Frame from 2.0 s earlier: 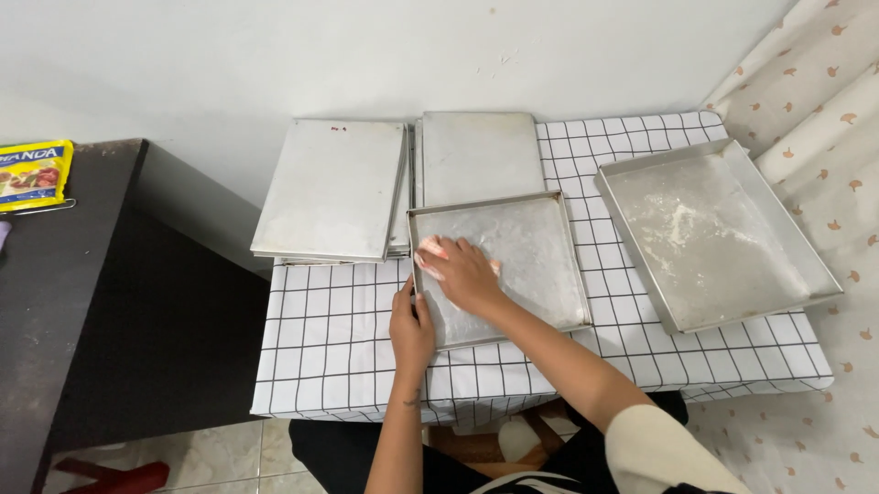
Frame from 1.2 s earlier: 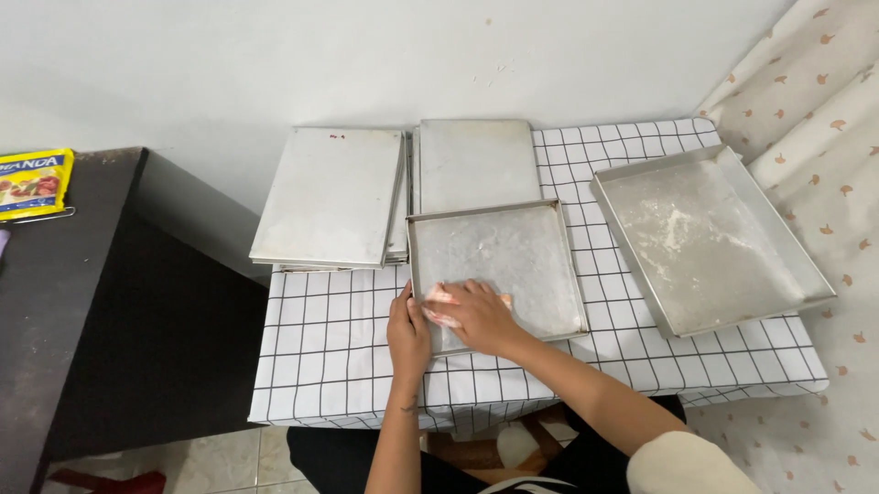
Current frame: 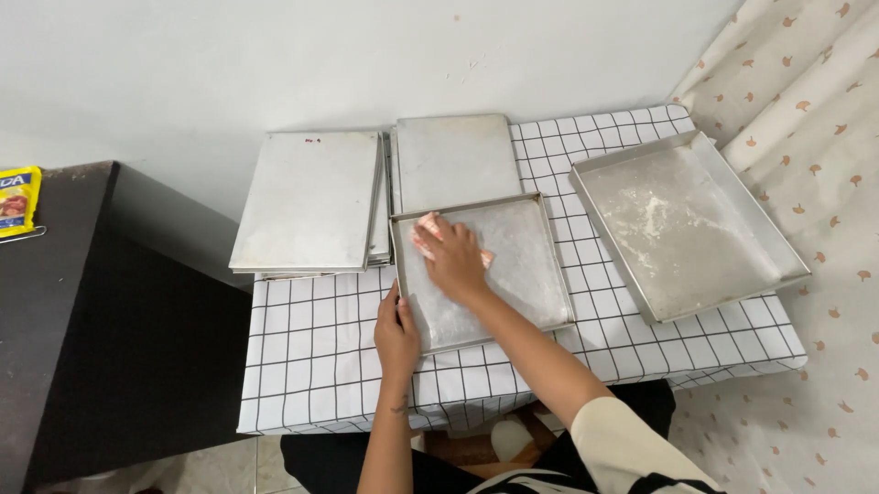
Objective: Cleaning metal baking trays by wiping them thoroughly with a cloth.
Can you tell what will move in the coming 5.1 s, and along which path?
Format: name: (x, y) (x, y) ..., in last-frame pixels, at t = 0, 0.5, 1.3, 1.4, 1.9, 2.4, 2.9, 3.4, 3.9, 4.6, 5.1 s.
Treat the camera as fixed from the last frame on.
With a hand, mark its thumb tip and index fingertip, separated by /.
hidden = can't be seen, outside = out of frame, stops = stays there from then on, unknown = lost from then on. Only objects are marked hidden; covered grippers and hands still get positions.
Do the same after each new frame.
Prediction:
orange and white checked cloth: (437, 236) (432, 249) (490, 229) (463, 244) (465, 268) (439, 270) (434, 231) (487, 224) (532, 246) (462, 338) (503, 249)
right hand: (428, 255)/(417, 231) (430, 261)/(419, 257) (482, 248)/(476, 220) (460, 263)/(445, 242) (469, 282)/(448, 268) (441, 285)/(417, 271) (422, 247)/(418, 224) (482, 236)/(473, 217) (526, 249)/(529, 235) (452, 345)/(447, 340) (500, 263)/(496, 240)

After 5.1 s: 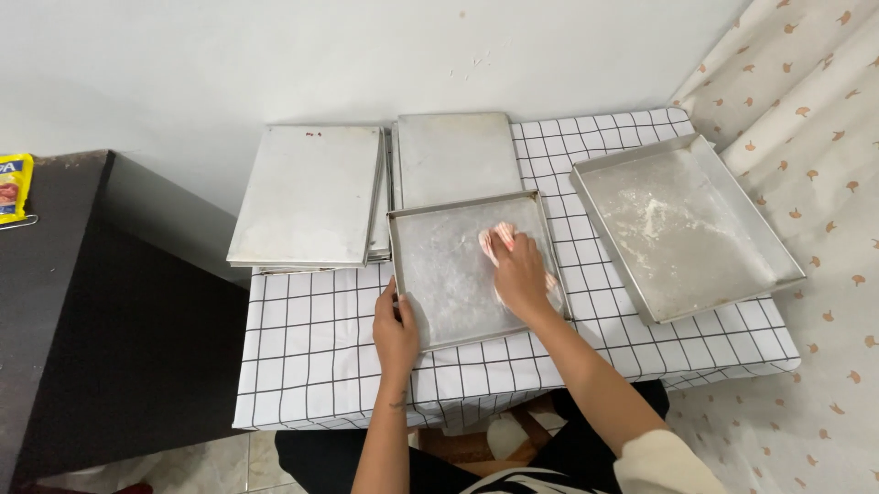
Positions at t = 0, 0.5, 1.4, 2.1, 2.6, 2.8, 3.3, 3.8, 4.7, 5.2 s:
orange and white checked cloth: (503, 247) (434, 281) (435, 316) (436, 316) (521, 326) (566, 324) (434, 276) (529, 224) (608, 323) (612, 321)
shallow square metal baking tray: (477, 270) (478, 270) (486, 270) (481, 267) (483, 274) (481, 273) (474, 275) (474, 275) (345, 166) (440, 179)
left hand: (399, 297)/(392, 280) (399, 298)/(391, 282) (392, 299)/(394, 280) (388, 299)/(393, 281) (405, 298)/(397, 281) (403, 297)/(395, 281) (403, 298)/(397, 283) (404, 305)/(394, 280) (319, 257)/(302, 248) (443, 233)/(459, 229)
right hand: (499, 261)/(495, 238) (434, 294)/(415, 293) (437, 334)/(430, 333) (437, 340)/(421, 336) (520, 348)/(503, 339) (548, 336)/(555, 340) (427, 285)/(416, 286) (522, 235)/(520, 217) (603, 317)/(605, 308) (611, 313)/(618, 301)

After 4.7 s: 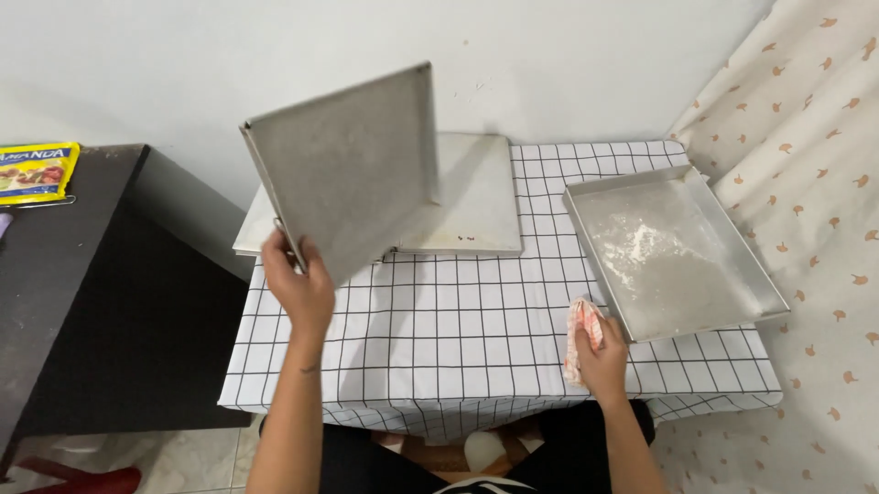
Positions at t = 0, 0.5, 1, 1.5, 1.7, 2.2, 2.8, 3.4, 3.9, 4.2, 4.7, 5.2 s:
orange and white checked cloth: (581, 336) (585, 334) (593, 339) (605, 351) (609, 350) (609, 351) (604, 349) (613, 248) (532, 323) (562, 206) (493, 288) (487, 200)
shallow square metal baking tray: (350, 172) (448, 190) (452, 190) (440, 183) stops
large deep metal baking tray: (670, 252) (670, 252) (670, 252) (667, 247) (643, 228) (684, 164) (680, 209) (574, 268) (544, 262) stops
left hand: (306, 242)/(290, 231) (428, 235)/(442, 232) (484, 250)/(485, 230) (606, 260)/(592, 257) (582, 212)/(576, 206) (652, 168)/(678, 145) (569, 221)/(604, 202) (479, 284)/(473, 251) (458, 283)/(454, 261) (460, 279)/(457, 261) (440, 288)/(457, 258) (438, 275)/(452, 258)
right hand: (577, 329)/(580, 322) (584, 326)/(592, 315) (592, 332)/(603, 315) (606, 349)/(617, 334) (609, 347)/(618, 331) (609, 347)/(616, 331) (605, 345)/(616, 330) (611, 252)/(619, 237) (509, 335)/(516, 337) (556, 211)/(548, 189) (466, 302)/(465, 307) (471, 201)/(462, 182)

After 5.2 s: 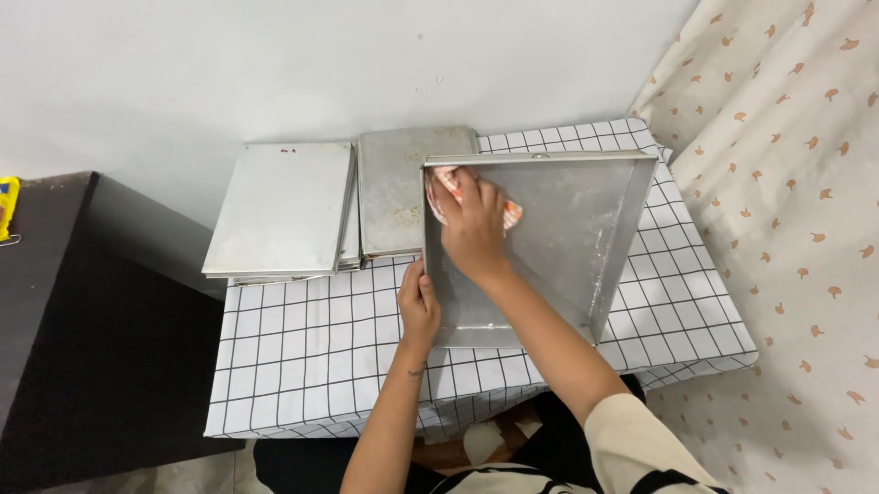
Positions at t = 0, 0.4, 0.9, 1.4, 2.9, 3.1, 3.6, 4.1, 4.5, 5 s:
orange and white checked cloth: (461, 196) (466, 294) (537, 327) (475, 346) (452, 320) (533, 296) (555, 188) (546, 277) (550, 244) (474, 288)
large deep metal baking tray: (530, 250) (518, 237) (527, 249) (583, 261) (488, 234) (484, 235) (482, 235) (488, 238) (490, 240) (485, 232)
left hand: (421, 277)/(432, 258) (412, 286)/(425, 249) (427, 280)/(418, 257) (444, 290)/(439, 271) (398, 287)/(402, 274) stops
right hand: (445, 200)/(434, 181) (450, 308)/(445, 310) (511, 334)/(515, 333) (480, 360)/(456, 341) (436, 331)/(436, 313) (513, 293)/(515, 296) (541, 199)/(575, 170) (535, 300)/(552, 274) (552, 265)/(556, 226) (460, 301)/(458, 296)

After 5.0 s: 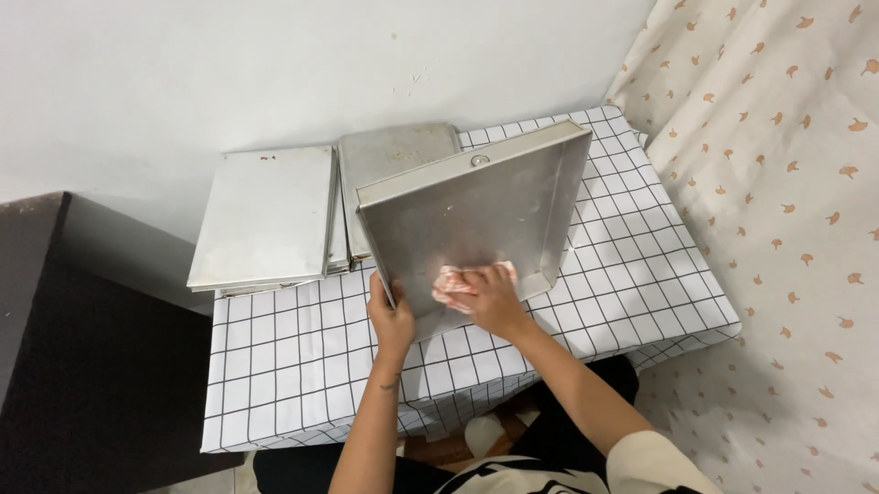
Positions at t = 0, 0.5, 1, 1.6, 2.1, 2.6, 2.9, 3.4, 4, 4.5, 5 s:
orange and white checked cloth: (464, 283) (525, 287) (552, 285) (583, 284) (505, 229) (569, 265) (475, 257) (611, 183) (496, 328) (580, 248) (577, 251)
large deep metal baking tray: (471, 226) (508, 237) (539, 315) (476, 292) (500, 303) (469, 295) (528, 313) (494, 300) (435, 206) (506, 174) (527, 245)
left hand: (394, 286)/(396, 270) (414, 300)/(416, 283) (425, 295)/(424, 273) (367, 274)/(383, 270) (401, 265)/(419, 265) (367, 267)/(387, 272) (413, 268)/(434, 273) (390, 271)/(412, 287) (310, 243)/(340, 236) (415, 276)/(386, 283) (415, 328)/(413, 341)
right hand: (451, 297)/(449, 292) (510, 316)/(503, 290) (597, 316)/(579, 283) (578, 283)/(571, 271) (488, 240)/(469, 220) (555, 283)/(547, 262) (415, 280)/(406, 265) (602, 182)/(609, 170) (477, 354)/(471, 335) (588, 238)/(602, 225) (519, 283)/(463, 282)

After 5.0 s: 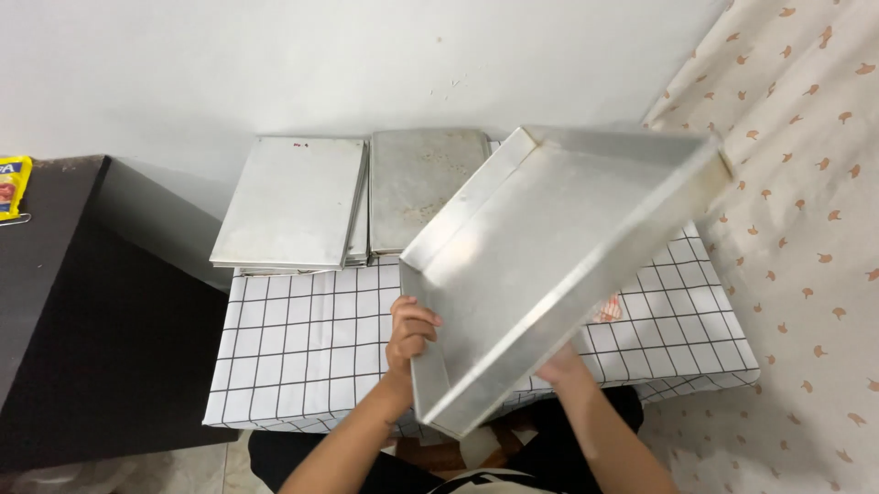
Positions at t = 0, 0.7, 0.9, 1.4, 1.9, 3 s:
large deep metal baking tray: (549, 268) (445, 227) (446, 201) stops
left hand: (428, 337)/(425, 350) (305, 271)/(331, 250) (334, 244)/(340, 227) (365, 222)/(362, 222) (387, 248)/(368, 234) (425, 313)/(425, 297)
right hand: (537, 305)/(479, 295) (530, 201)/(519, 205) (507, 190)/(516, 180) (488, 190)/(511, 170) (498, 273)/(497, 255) (498, 313)/(495, 298)

